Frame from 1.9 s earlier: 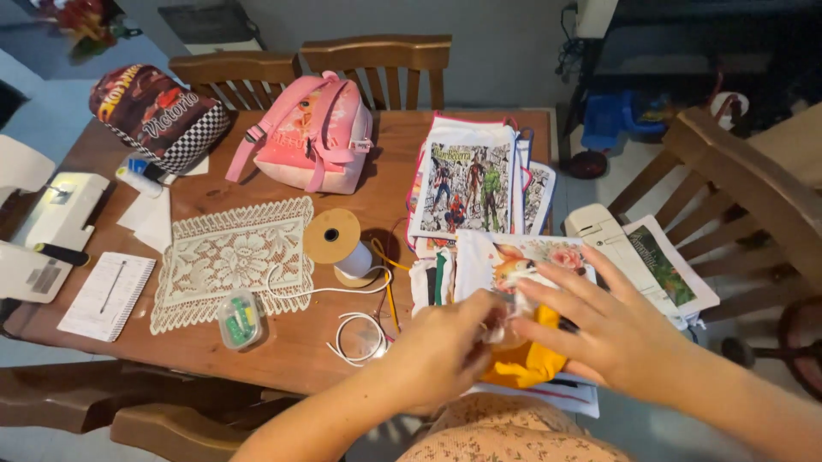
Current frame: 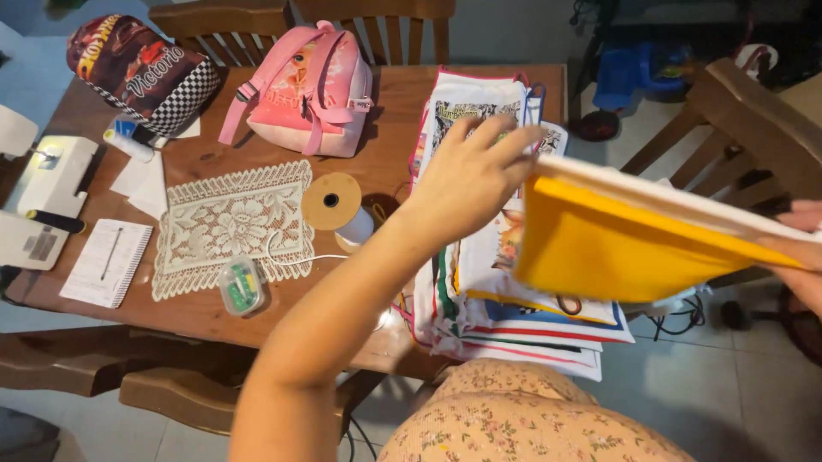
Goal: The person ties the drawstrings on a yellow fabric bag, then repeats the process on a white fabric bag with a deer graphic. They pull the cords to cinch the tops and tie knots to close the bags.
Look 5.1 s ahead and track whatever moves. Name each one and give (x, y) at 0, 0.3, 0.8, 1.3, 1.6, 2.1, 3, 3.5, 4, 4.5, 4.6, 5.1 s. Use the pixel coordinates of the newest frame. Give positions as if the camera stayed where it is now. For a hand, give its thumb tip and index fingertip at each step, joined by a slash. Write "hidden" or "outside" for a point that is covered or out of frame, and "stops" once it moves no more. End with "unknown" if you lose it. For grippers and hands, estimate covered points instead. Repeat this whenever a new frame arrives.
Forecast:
yellow-backed white drawstring bag with deer print: (649, 231) (626, 232) (530, 266) (534, 253) (531, 253) (561, 260) (523, 269) stops
scissors with red and black handles: hidden hidden hidden hidden hidden (624, 323) (502, 293) (334, 296) (310, 283) (311, 299) stops
small clear plastic box with green contents: (240, 287) (240, 287) (240, 287) (240, 287) (240, 287) (240, 287) (240, 287) (240, 287) (240, 287) (235, 274) (240, 275) (276, 286)
clear plastic lid: (239, 285) (239, 285) (239, 285) (239, 285) (239, 285) (239, 285) (239, 285) (239, 285) (239, 285) (236, 272) (240, 273) (277, 285)
left hand: (518, 172)/(540, 166) (508, 183)/(526, 167) (467, 232)/(452, 202) (473, 235)/(460, 203) (465, 247)/(452, 214) (509, 266)/(490, 234) (512, 300)/(512, 279) (344, 291)/(350, 298) (323, 290)/(307, 289) (267, 278)/(217, 273) (265, 278)/(218, 275) (286, 301)/(245, 276)

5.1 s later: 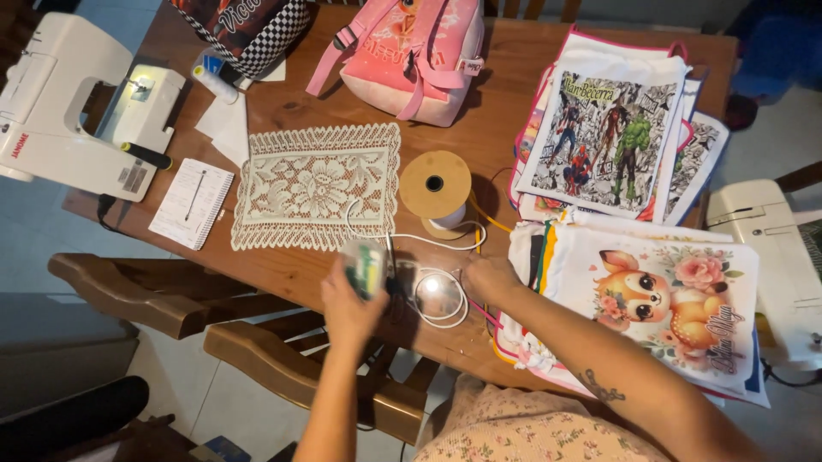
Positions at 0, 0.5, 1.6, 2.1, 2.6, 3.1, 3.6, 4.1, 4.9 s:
small clear plastic box with green contents: (365, 269) (423, 314) (577, 330) (583, 340) (596, 351) (601, 335) (603, 326) (629, 333) (639, 327)
clear plastic lid: (365, 267) (423, 312) (576, 325) (579, 335) (592, 345) (672, 312) (643, 314) hidden hidden
left hand: (379, 293)/(338, 258) (441, 343)/(398, 294) (577, 365)/(584, 292) (586, 381)/(560, 293) (592, 385)/(571, 294) (584, 370)/(586, 293) (585, 355)/(589, 288) (644, 342)/(640, 306) (643, 359)/(641, 353)
right hand: (465, 279)/(469, 275) (468, 276)/(467, 280) (577, 362)/(569, 299) (570, 384)/(572, 310) (585, 383)/(579, 314) (658, 339)/(658, 283) (647, 304)/(646, 286) (645, 311)/(645, 309) (634, 361)/(628, 360)

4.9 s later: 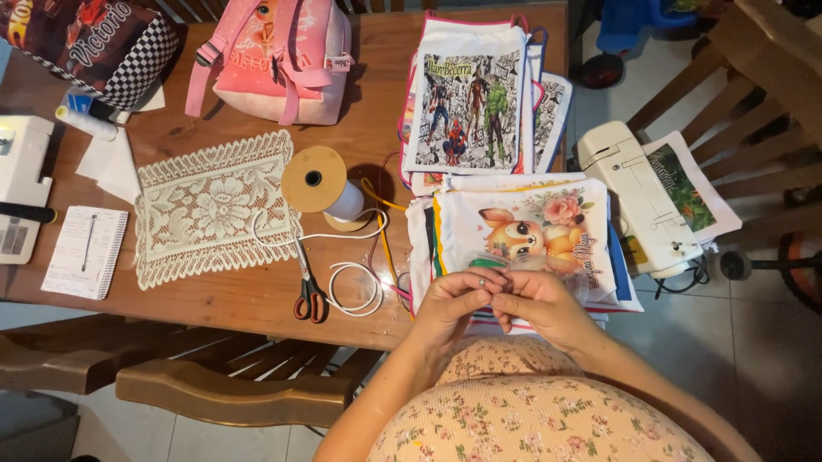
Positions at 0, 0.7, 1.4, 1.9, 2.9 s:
clear plastic lid: hidden (533, 274) (500, 267) (492, 274) (484, 266)
left hand: (493, 294)/(493, 289) (482, 303)/(478, 249) (485, 304)/(488, 241) (494, 311)/(484, 244) (340, 209)/(261, 162)
right hand: (491, 298)/(489, 299) (532, 308)/(534, 254) (492, 307)/(492, 243) (482, 289)/(486, 240) (476, 276)/(479, 248)

